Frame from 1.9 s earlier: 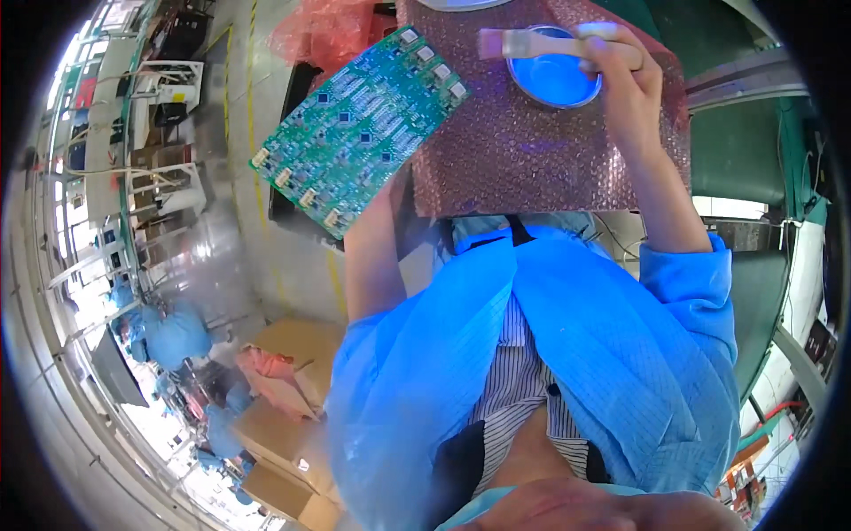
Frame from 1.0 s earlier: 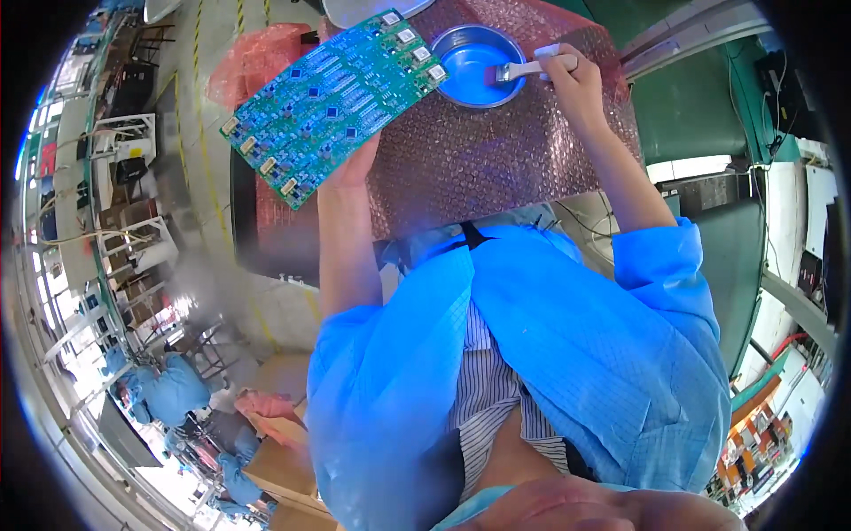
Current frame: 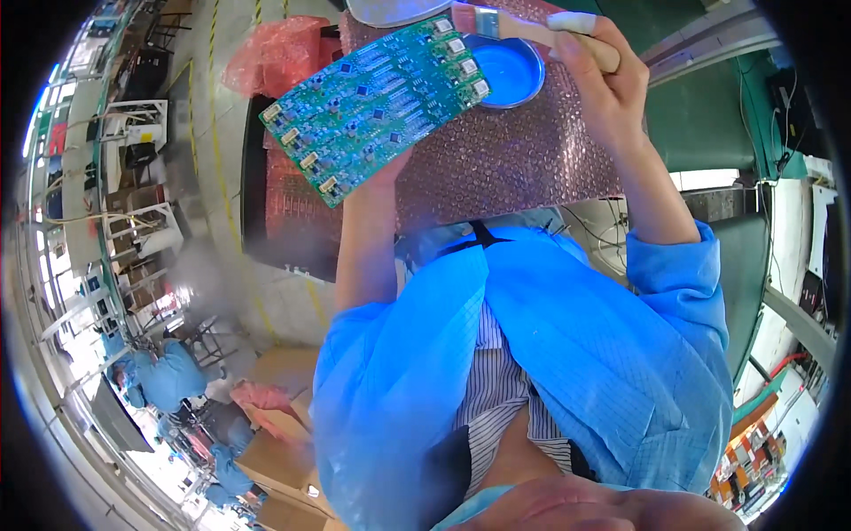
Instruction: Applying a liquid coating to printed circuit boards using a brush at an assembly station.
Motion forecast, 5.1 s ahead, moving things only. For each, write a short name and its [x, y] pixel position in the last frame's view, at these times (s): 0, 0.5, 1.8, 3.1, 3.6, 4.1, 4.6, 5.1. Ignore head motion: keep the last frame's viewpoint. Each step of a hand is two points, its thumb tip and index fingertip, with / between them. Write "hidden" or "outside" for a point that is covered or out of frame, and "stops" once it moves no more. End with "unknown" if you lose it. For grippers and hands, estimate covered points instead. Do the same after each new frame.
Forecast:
flat brush with wooden handle: [532, 33] [492, 40] [517, 115] [518, 121] [631, 137] [748, 252] [737, 247] [728, 233]
green circuit board panel: [375, 109] [375, 116] [354, 120] [353, 123] [438, 110] [689, 147] [685, 132] [683, 111]
left hand: [337, 99]/[373, 69] [332, 112]/[368, 76] [329, 116]/[353, 90] [327, 114]/[357, 86] [404, 82]/[455, 59] [677, 139]/[689, 131] [669, 151]/[683, 136] [641, 181]/[655, 162]
right hand: [567, 42]/[555, 24] [499, 23]/[491, 12] [536, 111]/[522, 100] [544, 127]/[526, 119] [668, 153]/[658, 140] [756, 288]/[758, 277] [747, 282]/[748, 273] [744, 265]/[743, 256]

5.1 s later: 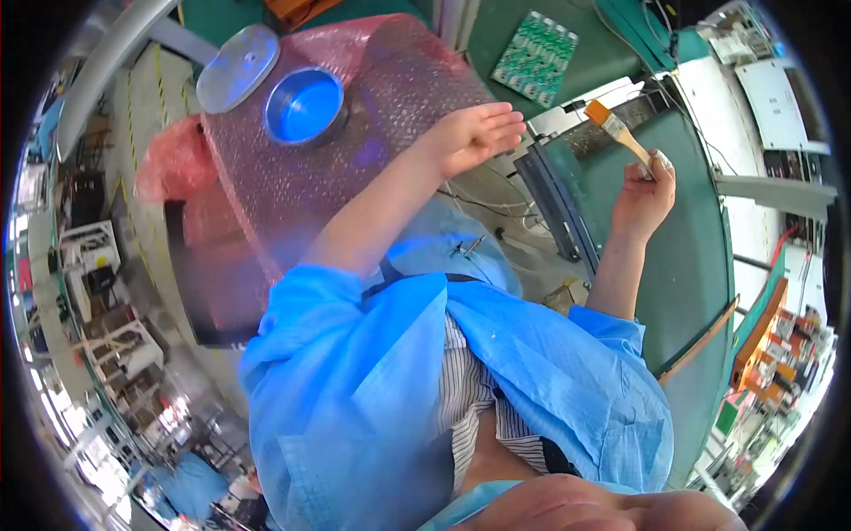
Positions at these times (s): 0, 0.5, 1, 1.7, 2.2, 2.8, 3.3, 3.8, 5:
flat brush with wooden handle: [624, 137] [453, 85] [433, 27] [434, 26] [390, 46] [350, 82] [379, 59] [324, 73] [228, 192]
green circuit board panel: hidden [206, 181] [249, 141] [224, 187] [216, 299] [244, 235] [262, 218] [283, 192] [298, 187]
left hand: [492, 134]/[508, 108] [229, 249]/[231, 243] [246, 155]/[240, 150] [221, 189]/[203, 188] [215, 305]/[220, 290] [225, 250]/[238, 223] [239, 221]/[255, 199] [258, 203]/[281, 178] [273, 200]/[296, 180]
right hand: [661, 161]/[654, 151] [504, 74]/[491, 70] [464, 9]/[458, 11] [472, 12]/[465, 9] [419, 25]/[410, 21] [355, 63]/[355, 65] [394, 36]/[391, 32] [354, 49]/[344, 43] [257, 183]/[238, 181]

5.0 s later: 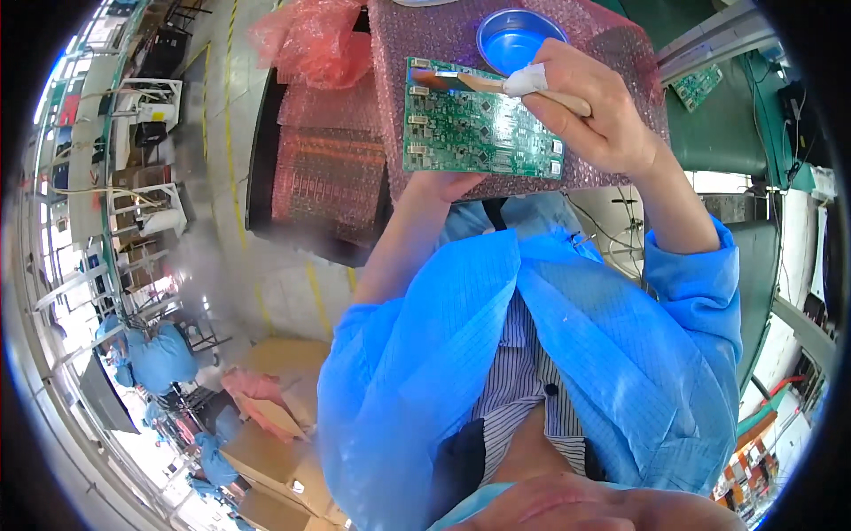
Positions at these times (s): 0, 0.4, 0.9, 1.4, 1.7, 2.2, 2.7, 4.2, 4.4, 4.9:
flat brush with wooden handle: [495, 86] [535, 68] [523, 76] [558, 87] [536, 90] [553, 88] [533, 106] [623, 59] [595, 59] [496, 101]
green circuit board panel: [483, 119] [481, 122] [482, 127] [462, 129] [461, 127] [459, 121] [447, 114] [466, 123] [474, 121] [483, 121]
left hand: [457, 119]/[486, 112] [460, 122]/[487, 115] [455, 126]/[483, 119] [439, 126]/[471, 121] [433, 122]/[467, 116] [432, 118]/[466, 112] [426, 111]/[456, 106] [432, 121]/[471, 115] [449, 117]/[483, 112] [472, 111]/[507, 108]
right hand: [539, 101]/[521, 86] [571, 65]/[551, 55] [566, 71]/[544, 58] [582, 81]/[565, 65] [573, 94]/[555, 82] [583, 83]/[567, 70] [565, 101]/[548, 92] [654, 58]/[647, 49] [637, 64]/[625, 47] [540, 116]/[522, 99]

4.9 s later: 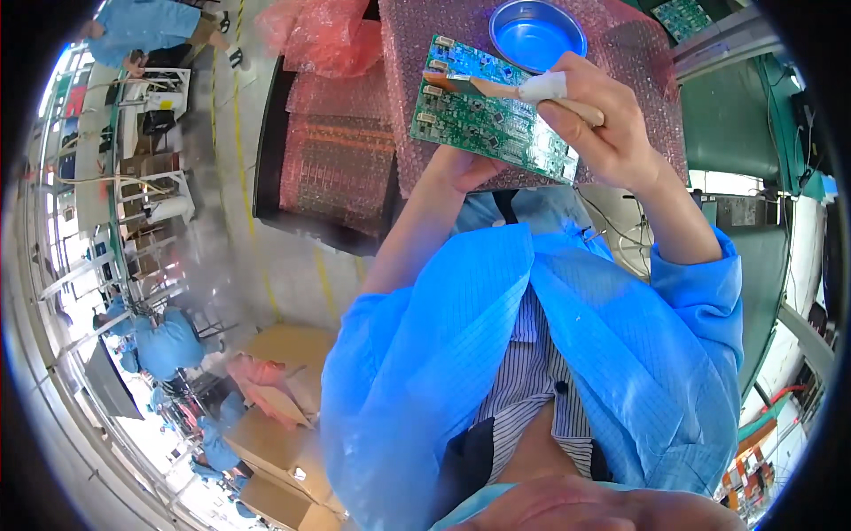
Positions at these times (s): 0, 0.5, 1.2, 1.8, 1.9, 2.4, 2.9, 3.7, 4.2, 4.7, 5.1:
flat brush with wooden handle: [508, 92] [547, 82] [540, 89] [525, 100] [547, 93] [478, 133] [587, 51] [611, 49] [590, 73] [498, 137] [537, 116]
green circuit board panel: [495, 112] [491, 111] [487, 111] [482, 110] [478, 112] [474, 110] [472, 122] [485, 132] [497, 119] [489, 117] [488, 116]
right hand: [552, 108]/[535, 90] [579, 77]/[560, 67] [581, 82]/[561, 74] [565, 89]/[544, 80] [567, 88]/[550, 81] [513, 154]/[501, 133] [617, 52]/[605, 42] [634, 46]/[627, 41] [633, 89]/[620, 63] [538, 152]/[523, 137] [566, 105]/[550, 96]

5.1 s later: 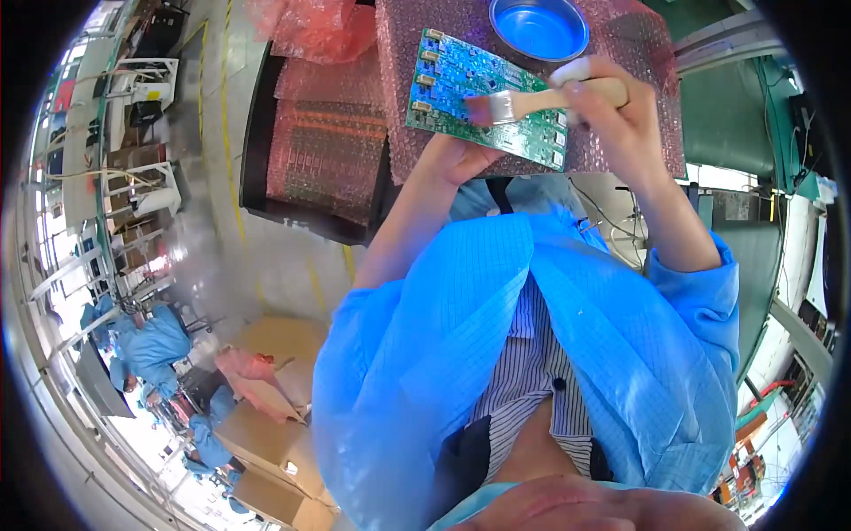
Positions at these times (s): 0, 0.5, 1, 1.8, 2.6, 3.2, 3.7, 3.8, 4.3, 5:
flat brush with wooden handle: [543, 101] [547, 100] [553, 70] [567, 53] [541, 103] [586, 37] [645, 47] [634, 46] [498, 133] [500, 134]
green circuit board panel: [487, 101] [484, 99] [486, 98] [483, 102] [467, 94] [459, 114] [478, 105] [488, 100] [488, 89] [483, 94]
left hand: [480, 95]/[513, 90] [472, 92]/[503, 90] [463, 91]/[498, 87] [464, 97]/[493, 93] [446, 90]/[475, 85] [429, 103]/[464, 98] [458, 94]/[491, 92] [467, 91]/[500, 88] [492, 96]/[524, 92] [491, 103]/[515, 100]
right hand: [574, 91]/[557, 81] [576, 91]/[557, 84] [593, 71]/[573, 58] [594, 49]/[575, 40] [575, 90]/[561, 82] [603, 29]/[599, 31] [675, 50]/[668, 40] [670, 54]/[662, 41] [544, 159]/[531, 140] [541, 155]/[532, 139]

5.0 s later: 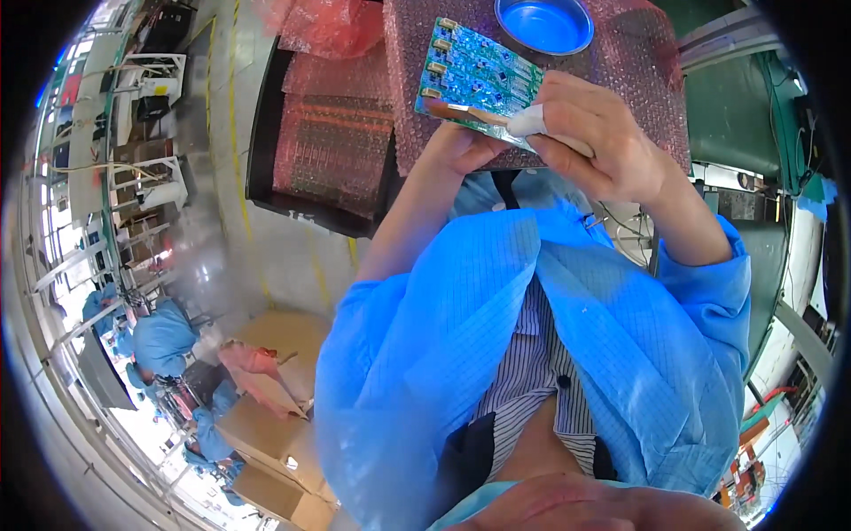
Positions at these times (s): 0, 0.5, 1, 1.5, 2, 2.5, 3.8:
flat brush with wooden handle: [501, 121] [547, 121] [564, 74] [605, 15] outside outside outside
green circuit board panel: [487, 86] [489, 93] [491, 88] [498, 59] [489, 7] outside outside
left hand: [494, 95]/[519, 93] [479, 95]/[512, 95] [476, 84]/[504, 76] [475, 35]/[515, 35] outside outside outside
right hand: [543, 142]/[533, 126] [577, 129]/[562, 114] [606, 70]/[584, 61] [632, 13]/outside outside outside outside

